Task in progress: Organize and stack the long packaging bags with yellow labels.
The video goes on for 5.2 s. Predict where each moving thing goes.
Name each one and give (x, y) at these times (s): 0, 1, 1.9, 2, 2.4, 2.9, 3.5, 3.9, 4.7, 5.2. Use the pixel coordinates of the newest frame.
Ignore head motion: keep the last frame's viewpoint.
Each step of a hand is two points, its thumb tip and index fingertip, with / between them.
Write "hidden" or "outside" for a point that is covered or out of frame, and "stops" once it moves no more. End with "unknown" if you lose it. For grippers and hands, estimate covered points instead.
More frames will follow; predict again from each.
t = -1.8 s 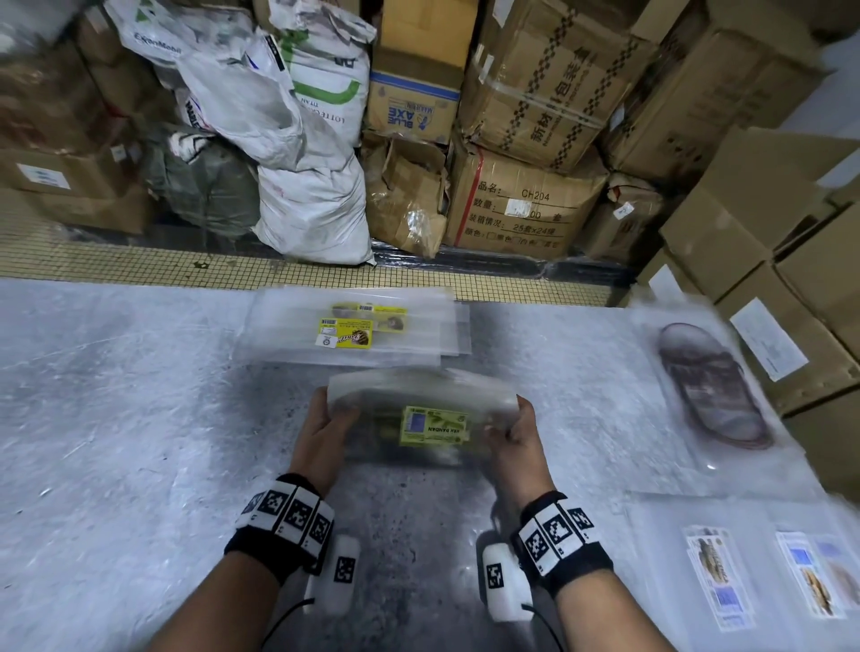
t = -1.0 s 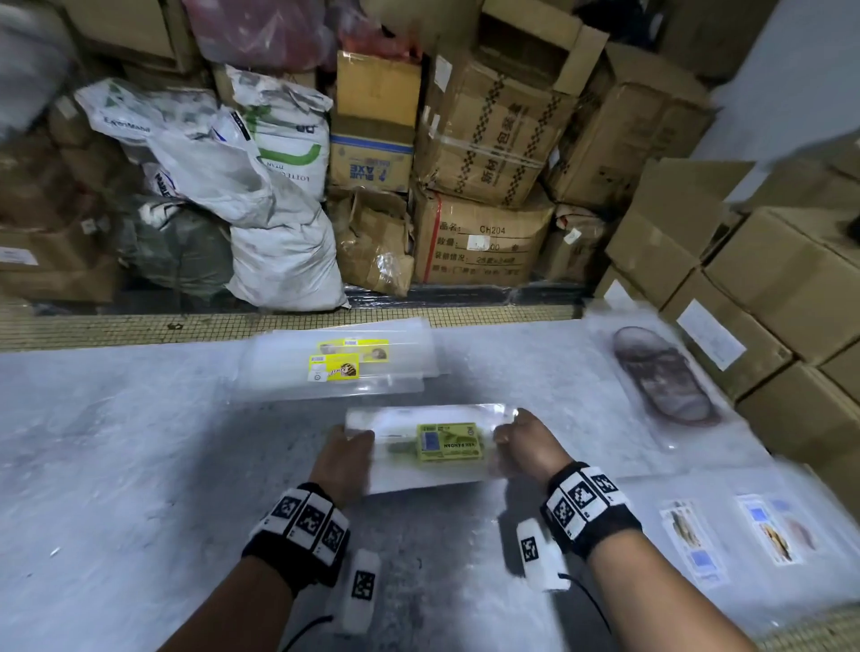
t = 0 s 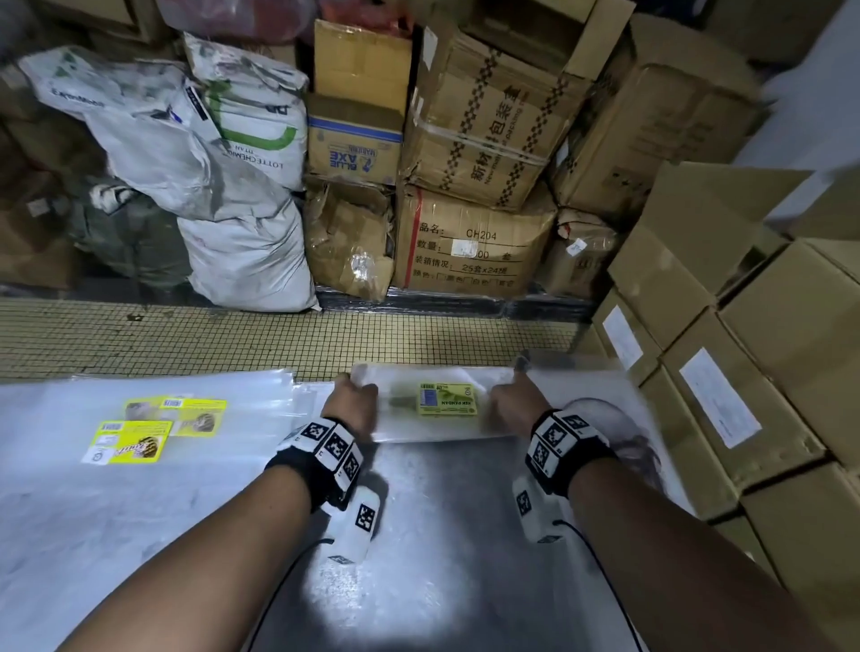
stack of long bags with yellow labels: (145, 430) (145, 430) (145, 430) (145, 430) (145, 430) (145, 430) (145, 430) (145, 430) (187, 425) (159, 438)
left hand: (369, 389)/(357, 387) (376, 385)/(342, 359) (377, 462)/(404, 371) (378, 460)/(404, 370) (375, 453)/(403, 366) (376, 453)/(405, 359) (379, 454)/(404, 361) (381, 457)/(409, 358) (204, 471)/(171, 411) (137, 504)/(128, 447)
right hand: (499, 395)/(503, 385) (491, 396)/(505, 371) (463, 401)/(454, 362) (474, 397)/(457, 360) (471, 429)/(452, 363) (469, 450)/(450, 362) (472, 453)/(458, 363) (482, 428)/(459, 358) (284, 441)/(294, 398) (189, 437)/(210, 370)

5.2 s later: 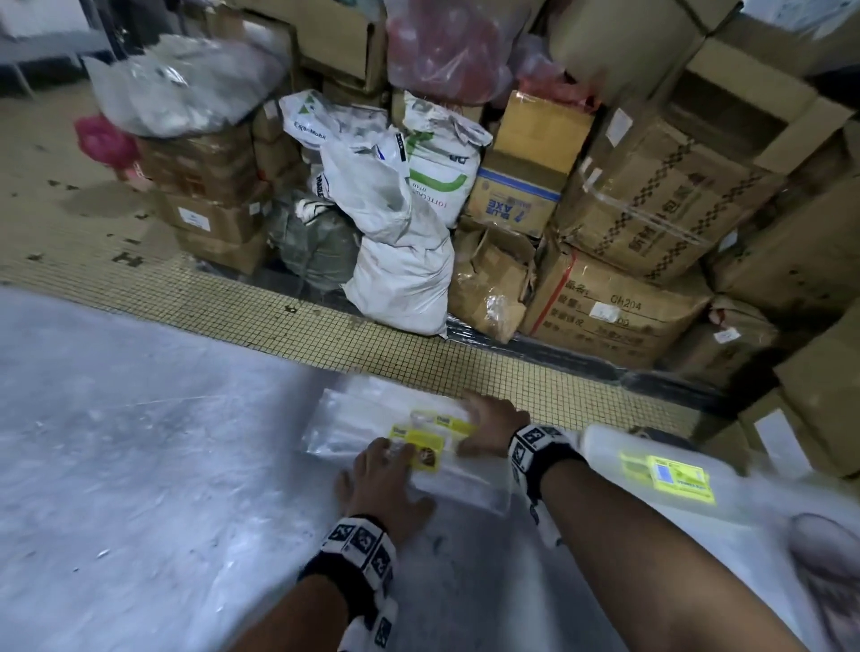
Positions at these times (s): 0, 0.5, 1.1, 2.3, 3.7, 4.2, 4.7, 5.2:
stack of long bags with yellow labels: (417, 441) (398, 477) (387, 577) (528, 538) (533, 633) (527, 627) stops
left hand: (431, 499)/(416, 446) (386, 514)/(393, 481) (379, 566)/(345, 533) (501, 558)/(495, 484) outside/(497, 519) outside/(499, 507) (494, 628)/(484, 525) (493, 629)/(498, 524)
right hand: (455, 450)/(463, 394) (411, 504)/(437, 462) (401, 618)/(403, 560) (541, 553)/(582, 491) (535, 648)/(557, 548) (541, 629)/(573, 533) (540, 625)/(549, 543) (539, 615)/(556, 559)

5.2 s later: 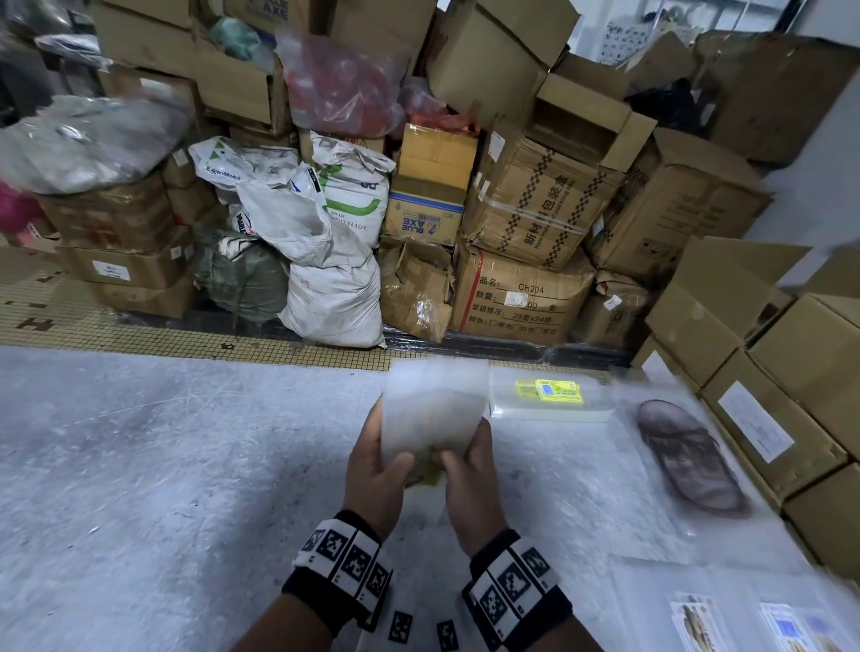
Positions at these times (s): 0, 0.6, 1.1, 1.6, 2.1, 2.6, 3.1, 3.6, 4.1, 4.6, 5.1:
stack of long bags with yellow labels: (430, 454) (427, 457) (428, 457) (430, 449) (423, 461) (421, 455) (415, 490) (384, 473) (391, 464) (419, 473) (416, 489)
left hand: (409, 462)/(408, 406) (409, 459)/(405, 405) (417, 457)/(409, 426) (416, 450)/(408, 402) (407, 459)/(402, 421) (391, 444)/(396, 424) (397, 491)/(391, 459) (375, 481)/(345, 464) (384, 482)/(350, 473) (315, 471)/(310, 454) (312, 492)/(316, 479)
right hand: (442, 457)/(445, 415) (444, 458)/(446, 412) (443, 459)/(446, 416) (447, 451)/(445, 408) (444, 463)/(440, 422) (441, 450)/(440, 415) (434, 483)/(426, 451) (482, 477)/(443, 497) (459, 513)/(457, 488) (492, 506)/(496, 475) (488, 495)/(494, 473)

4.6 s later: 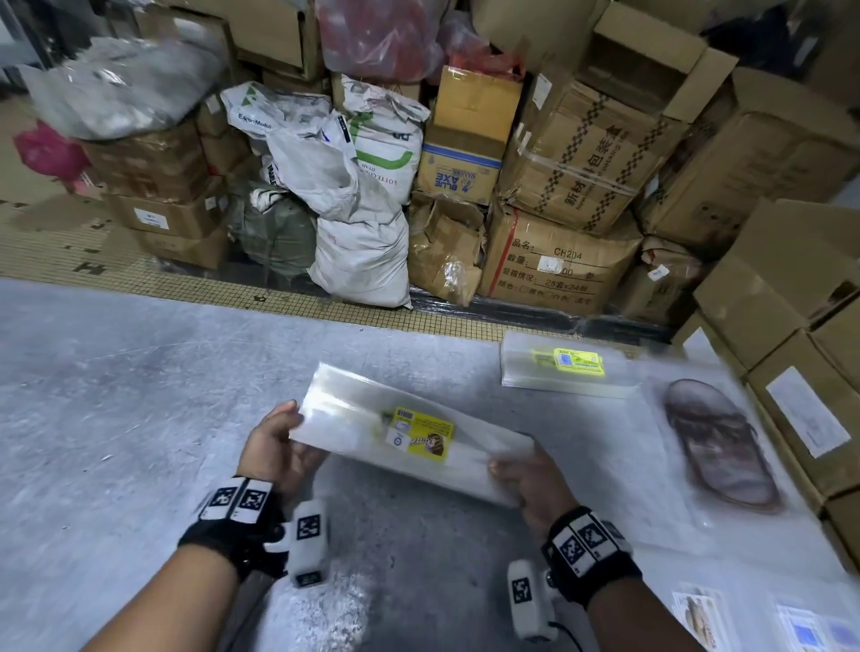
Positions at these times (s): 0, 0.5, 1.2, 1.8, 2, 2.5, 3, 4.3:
stack of long bags with yellow labels: (415, 434) (412, 449) (374, 417) (348, 407) (347, 407) (343, 408) (344, 406) (351, 397)
left hand: (308, 423)/(305, 405) (308, 443)/(310, 431) (284, 416)/(287, 392) (264, 407)/(265, 377) (262, 412)/(265, 373) (263, 410)/(252, 385) (267, 412)/(273, 382) (266, 384)/(270, 374)
right hand: (489, 474)/(497, 444) (488, 462)/(495, 441) (452, 430)/(456, 417) (431, 424)/(441, 407) (429, 428)/(445, 400) (431, 435)/(435, 413) (424, 422)/(434, 399) (435, 420)/(441, 400)

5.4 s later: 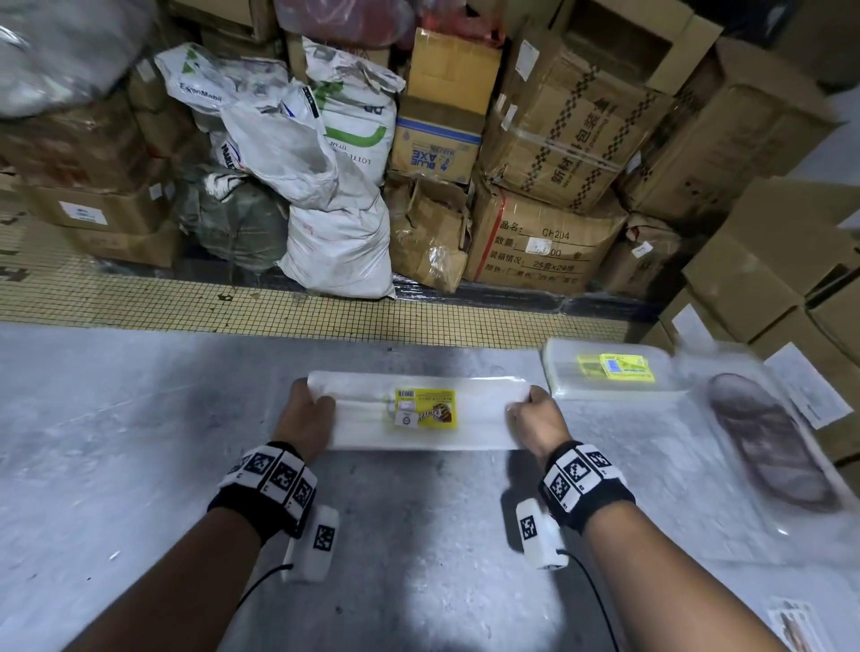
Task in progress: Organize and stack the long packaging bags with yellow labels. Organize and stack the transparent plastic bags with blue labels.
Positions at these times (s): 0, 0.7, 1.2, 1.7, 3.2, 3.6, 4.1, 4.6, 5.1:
stack of long bags with yellow labels: (419, 410) (423, 375) (423, 374) (425, 377) (426, 382) (426, 378) (418, 345) stops
stack of clear bags with blue labels: (793, 618) (793, 618) (793, 618) (793, 618) (793, 618) (793, 618) (793, 618) (793, 618) outside
left hand: (323, 396)/(317, 382) (349, 352)/(335, 351) (351, 348)/(331, 326) (390, 406)/(395, 319) (385, 400)/(399, 327) (387, 397)/(399, 314) (469, 395)/(467, 352) (782, 617)/(757, 546) (837, 650)/(786, 582)
right hand: (516, 405)/(511, 399) (512, 364)/(512, 358) (505, 353)/(515, 350) (474, 403)/(460, 324) (481, 403)/(457, 329) (477, 400)/(459, 319) (537, 413)/(549, 377) outside outside

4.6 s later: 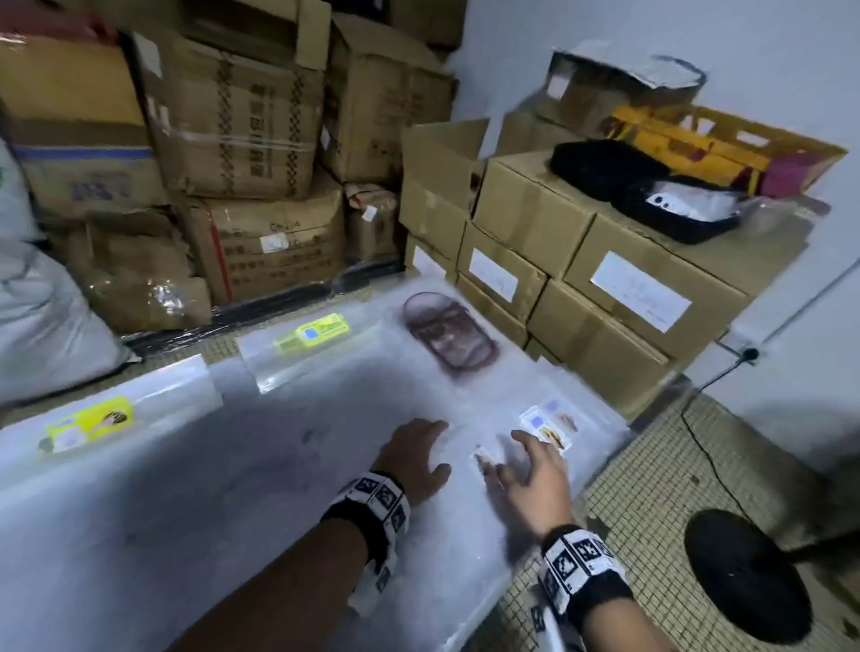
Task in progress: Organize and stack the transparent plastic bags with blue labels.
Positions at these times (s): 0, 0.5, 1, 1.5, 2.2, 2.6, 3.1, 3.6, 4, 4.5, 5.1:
stack of clear bags with blue labels: (504, 460) (537, 461) (569, 483) (580, 484) (592, 530) (525, 561) (273, 600) (261, 613) (264, 591) stops
left hand: (458, 464)/(446, 420) (513, 456)/(481, 430) (544, 483)/(511, 458) (556, 488)/(521, 463) (568, 515)/(540, 475) (483, 532)/(459, 469) (222, 616)/(211, 579) outside/(204, 605) (230, 636)/(194, 580) (219, 622)/(199, 577) (227, 615)/(188, 576)
right hand: (500, 472)/(512, 438) (562, 482)/(582, 468) (595, 499)/(614, 468) (609, 508)/(611, 471) (629, 551)/(618, 510) (562, 545)/(554, 484) (320, 567)/(309, 525) (295, 583)/(284, 544) (288, 539)/(280, 515) (296, 547)/(292, 518) (290, 545)/(280, 515)

